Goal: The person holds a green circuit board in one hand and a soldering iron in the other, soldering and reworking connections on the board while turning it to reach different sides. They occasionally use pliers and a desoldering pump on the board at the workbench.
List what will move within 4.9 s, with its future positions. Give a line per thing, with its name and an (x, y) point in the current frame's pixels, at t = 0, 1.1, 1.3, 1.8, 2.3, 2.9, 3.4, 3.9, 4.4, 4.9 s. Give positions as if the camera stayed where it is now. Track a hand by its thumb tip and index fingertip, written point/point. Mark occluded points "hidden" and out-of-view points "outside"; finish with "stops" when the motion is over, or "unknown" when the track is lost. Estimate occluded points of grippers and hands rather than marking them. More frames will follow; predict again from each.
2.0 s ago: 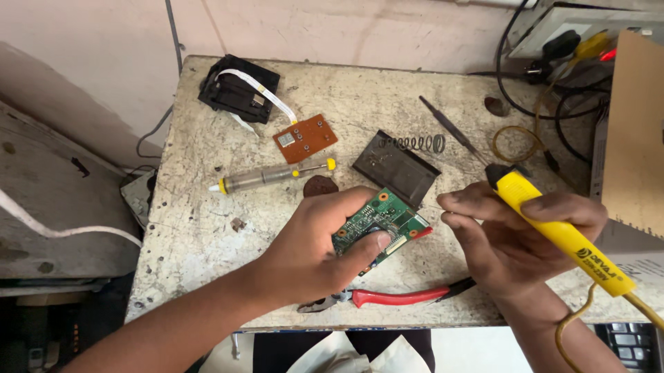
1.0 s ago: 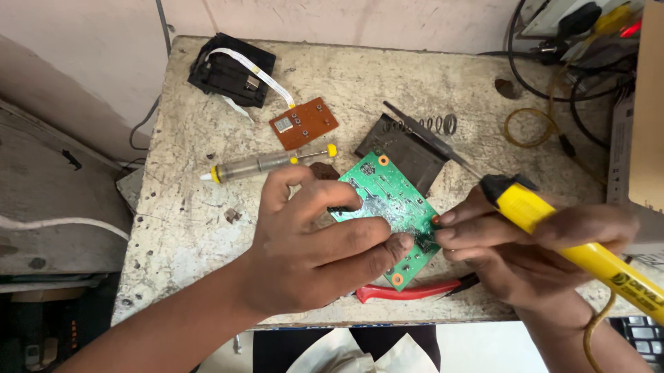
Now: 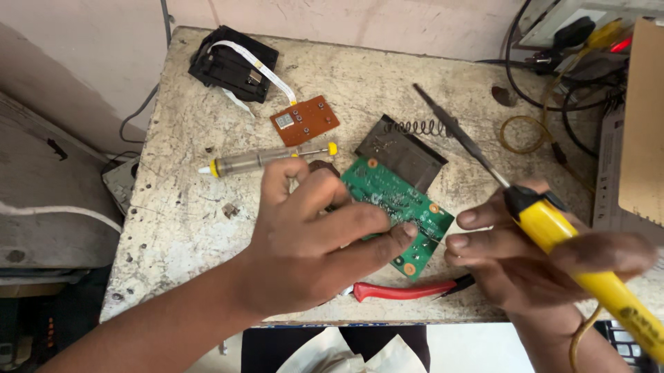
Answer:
green circuit board: (396, 216) (386, 226) stops
yellow soldering iron: (533, 216) (511, 215) (505, 208) (503, 206) (501, 204) (496, 207) (494, 205) (497, 205) stops
left hand: (399, 243)/(412, 237) (397, 230)/(407, 227) (396, 232)/(404, 228) (395, 233)/(396, 232) (395, 231)/(396, 227) (394, 232)/(395, 216) (392, 231)/(396, 217) (396, 230)/(399, 213) (396, 229)/(395, 216) (396, 228)/(393, 218)
right hand: (523, 252)/(549, 216) (449, 244)/(527, 240) (446, 242)/(520, 224) (433, 236)/(509, 221) (431, 232)/(508, 223) (428, 235)/(500, 220) (427, 236)/(501, 225) (428, 234)/(501, 222) (425, 230)/(495, 224) (430, 235)/(499, 221)

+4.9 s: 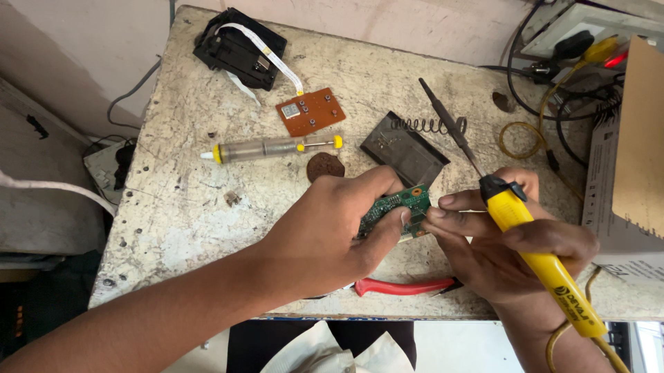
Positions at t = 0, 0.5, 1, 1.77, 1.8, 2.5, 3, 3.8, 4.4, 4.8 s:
green circuit board: (391, 216) (390, 216) (391, 218) (391, 196) (391, 195) (378, 162) (377, 157) (375, 149) (373, 145) (370, 143)
yellow soldering iron: (504, 202) (503, 204) (496, 216) (612, 204) (616, 201) (581, 228) (559, 229) (552, 228) (543, 226) (533, 232)
left hand: (405, 223)/(401, 213) (403, 224)/(399, 214) (415, 251)/(403, 197) (393, 195)/(389, 184) (394, 192)/(389, 182) (372, 165)/(364, 151) (371, 162)/(362, 145) (370, 162)/(359, 144) (367, 159)/(354, 138) (365, 154)/(353, 135)
right hand: (434, 232)/(505, 219) (439, 231)/(500, 212) (422, 234)/(493, 239) (524, 234)/(535, 231) (530, 235)/(541, 233) (523, 282)/(565, 259) (521, 298)/(574, 259) (519, 281)/(596, 254) (507, 278)/(580, 252) (504, 246)/(571, 221)

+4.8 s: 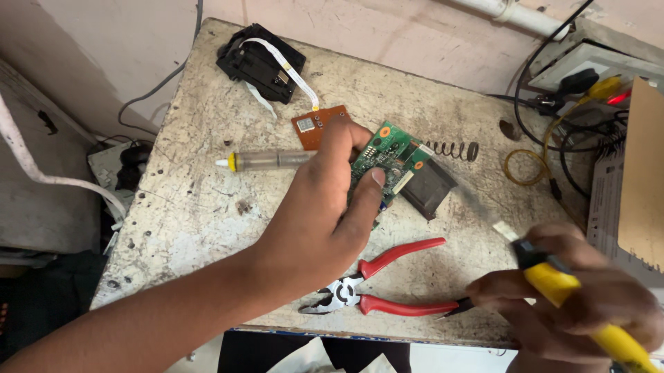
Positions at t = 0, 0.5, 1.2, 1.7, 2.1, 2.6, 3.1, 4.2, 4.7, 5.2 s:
green circuit board: (386, 166) (402, 184) (430, 240) (430, 247) (432, 245) (432, 244) (432, 244) (431, 244) (430, 243) (411, 194)
yellow soldering iron: (539, 264) (609, 270) (554, 303) (549, 301) (551, 298) (557, 295) (556, 294) (556, 291) (554, 291) (539, 298)
short thin metal wire: hidden (486, 253) (454, 263) hidden hidden hidden hidden hidden hidden hidden
left hand: (380, 176)/(370, 157) (395, 195)/(387, 175) (421, 254)/(423, 230) (425, 263)/(428, 231) (426, 264)/(426, 233) (428, 262)/(428, 231) (428, 261)/(428, 230) (429, 261)/(427, 232) (427, 260)/(425, 231) (409, 203)/(402, 179)
right hand: (509, 276)/(578, 256) (512, 256)/(562, 240) (455, 292)/(475, 271) (451, 292)/(473, 271) (458, 292)/(473, 274) (466, 288)/(476, 263) (468, 289)/(475, 260) (474, 288)/(480, 266) (472, 285)/(481, 273) (457, 299)/(461, 282)

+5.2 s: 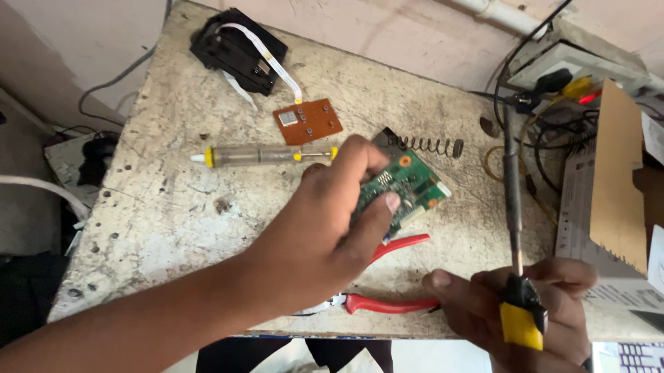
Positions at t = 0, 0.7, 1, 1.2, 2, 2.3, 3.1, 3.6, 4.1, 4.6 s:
green circuit board: (398, 193) (381, 158) (382, 157) stops
yellow soldering iron: (520, 295) (479, 282) (476, 282) (476, 281) (477, 280) (479, 279) (479, 278) (482, 276) (498, 271) (500, 275)
left hand: (396, 203)/(389, 178) (376, 167)/(363, 147) stops
right hand: (440, 297)/(445, 280) (415, 308)/(420, 293) (406, 312)/(419, 296) (408, 310)/(419, 294) (408, 299)/(418, 290) (413, 307)/(419, 291) (410, 302)/(421, 289) (414, 300)/(423, 286) (430, 296)/(453, 299) (430, 290)/(443, 286)

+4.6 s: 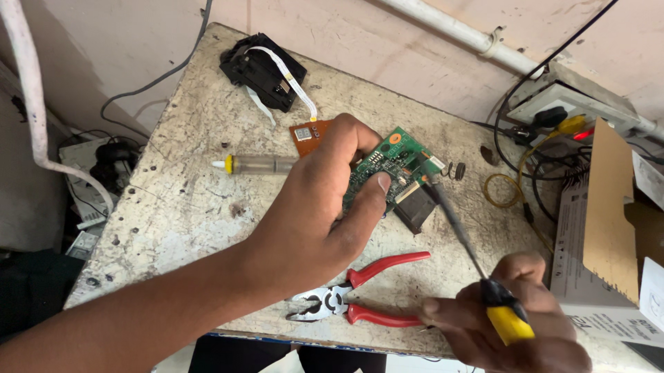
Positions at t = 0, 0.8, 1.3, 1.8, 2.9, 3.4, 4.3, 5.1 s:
green circuit board: (392, 172) (427, 255) (426, 258) (425, 256) (423, 255) (417, 259) stops
yellow soldering iron: (496, 294) (550, 324) (543, 317) (539, 310) (542, 306) (520, 326) (505, 331) (499, 338)
short thin metal wire: hidden (450, 272) (447, 270) (447, 268) (448, 265) (438, 266) stops
left hand: (387, 185)/(378, 165) (417, 272)/(417, 245) (416, 275)/(417, 253) (418, 274)/(420, 248) (419, 274)/(418, 247) (441, 311)/(415, 250) (435, 301)/(416, 246) (435, 294)/(415, 249)
right hand: (428, 306)/(441, 302) (456, 322)/(473, 289) (461, 327)/(476, 291) (461, 331)/(476, 299) (465, 310)/(480, 277) (440, 308)/(449, 279) (435, 305)/(467, 345) (427, 312)/(460, 354)

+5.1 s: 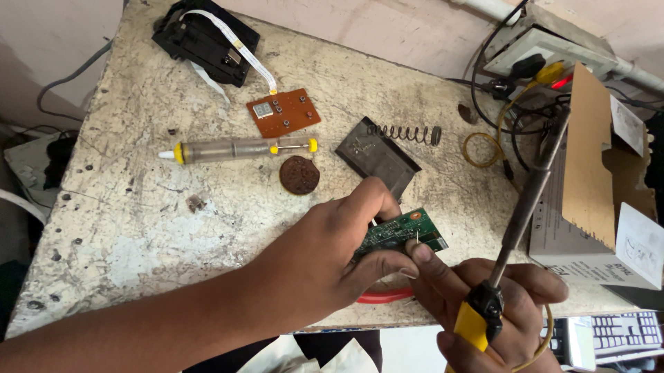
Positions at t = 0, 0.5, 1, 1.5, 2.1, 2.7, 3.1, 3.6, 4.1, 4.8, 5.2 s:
green circuit board: (395, 234) (395, 235) (395, 235) (395, 235) (394, 233) (393, 240) (392, 240) (393, 239) (392, 234) (390, 251) (394, 271)
yellow soldering iron: (482, 303) (482, 304) (484, 304) (486, 303) (501, 274) (503, 277) (502, 274) (504, 270) (522, 266) (606, 206) (600, 192)
left hand: (414, 268)/(390, 223) (412, 267)/(389, 224) (412, 270)/(392, 224) (414, 270)/(391, 220) (410, 269)/(389, 217) (413, 282)/(390, 229) (415, 287)/(387, 237) (413, 282)/(385, 237) (411, 277)/(382, 233) (396, 275)/(396, 277) (409, 292)/(398, 295)
right hand: (410, 283)/(444, 324) (407, 288)/(445, 316) (411, 276)/(444, 307) (411, 281)/(447, 312) (418, 270)/(428, 241) (414, 275)/(430, 244) (424, 284)/(423, 240) (416, 275)/(424, 242) (442, 282)/(462, 244) (602, 225)/(590, 208) (621, 199)/(575, 192)

